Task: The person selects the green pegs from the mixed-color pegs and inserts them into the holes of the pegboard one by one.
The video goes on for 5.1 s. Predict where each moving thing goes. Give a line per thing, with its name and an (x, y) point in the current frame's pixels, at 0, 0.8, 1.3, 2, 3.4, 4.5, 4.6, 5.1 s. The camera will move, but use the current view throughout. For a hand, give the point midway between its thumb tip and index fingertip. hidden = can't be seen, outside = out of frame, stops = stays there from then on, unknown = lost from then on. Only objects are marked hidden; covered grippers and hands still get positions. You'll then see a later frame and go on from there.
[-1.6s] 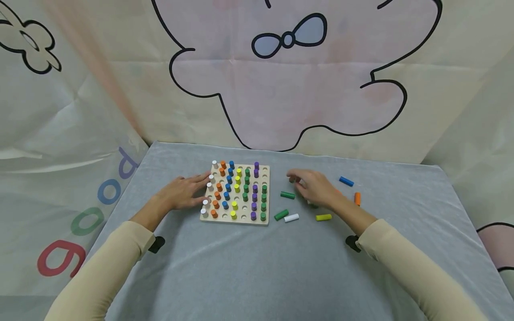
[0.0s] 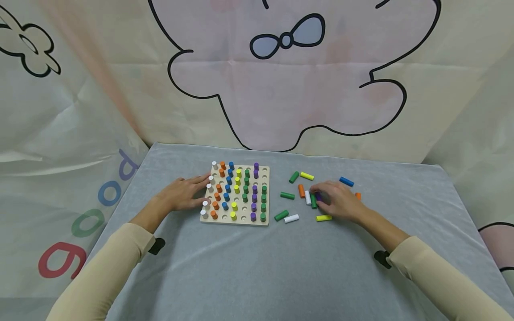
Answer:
green peg: (314, 202) (314, 204) (314, 206) (313, 203) (290, 182) (267, 175) (267, 175) (266, 180)
right hand: (318, 198) (318, 202) (318, 203) (321, 201) (294, 178) (268, 170) (268, 170) (267, 174)

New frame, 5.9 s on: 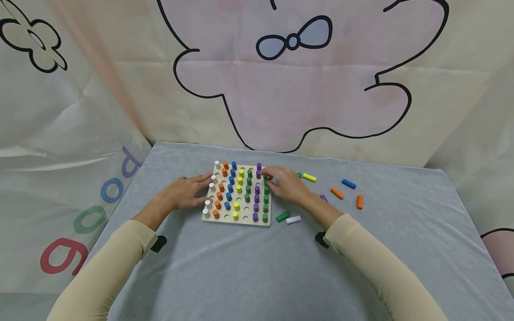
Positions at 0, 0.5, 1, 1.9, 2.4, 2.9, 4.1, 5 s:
green peg: (300, 175) (300, 175) (298, 176) (296, 177) (296, 177) (295, 177) (284, 170) (268, 172)
right hand: (266, 179) (269, 181) (288, 175) (301, 175) (302, 175) (301, 175) (287, 166) (271, 166)

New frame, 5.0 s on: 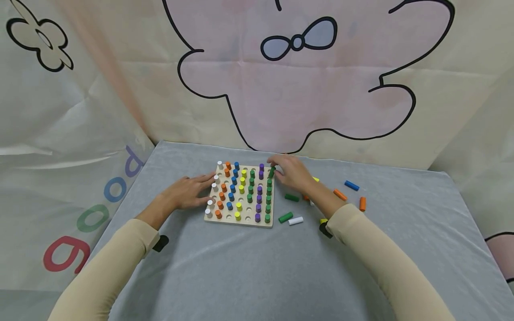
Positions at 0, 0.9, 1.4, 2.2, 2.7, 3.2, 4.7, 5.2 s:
green peg: (292, 197) (292, 197) (292, 197) (292, 197) (292, 197) (292, 197) (288, 191) (285, 183)
right hand: (274, 167) (272, 170) (271, 172) (285, 182) (295, 196) (300, 198) (296, 189) (290, 178)

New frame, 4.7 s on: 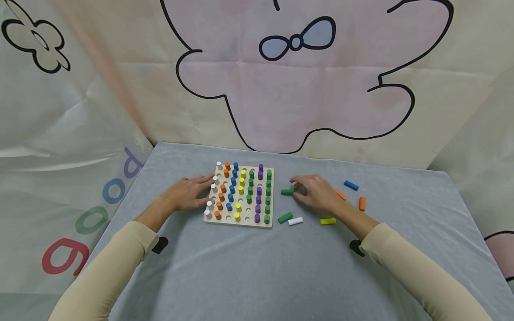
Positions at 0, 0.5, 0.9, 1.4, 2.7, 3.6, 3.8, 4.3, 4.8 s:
green peg: (288, 192) (284, 184) (280, 173) (275, 164) (269, 167) stops
right hand: (296, 189) (289, 179) (285, 168) (280, 159) (272, 163) (274, 163) (279, 168) (285, 196) (288, 209)

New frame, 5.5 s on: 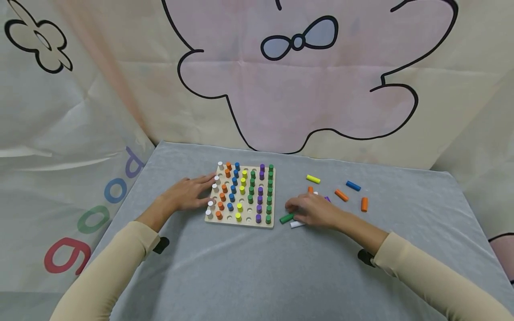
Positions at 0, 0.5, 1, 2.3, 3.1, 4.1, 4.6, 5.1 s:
green peg: (287, 218) (288, 215) (292, 208) (286, 178) (271, 162) (259, 160) (255, 165) (253, 168)
right hand: (293, 216) (294, 213) (299, 206) (290, 174) (274, 158) (261, 154) (256, 157) (255, 160)

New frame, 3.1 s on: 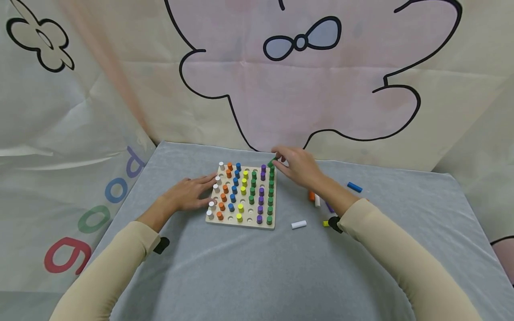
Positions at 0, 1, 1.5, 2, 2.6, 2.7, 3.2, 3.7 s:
green peg: (272, 162) (261, 161) (256, 165) stops
right hand: (275, 159) (262, 155) (258, 157) (256, 160) (256, 162) (256, 162) (259, 163) (280, 169)

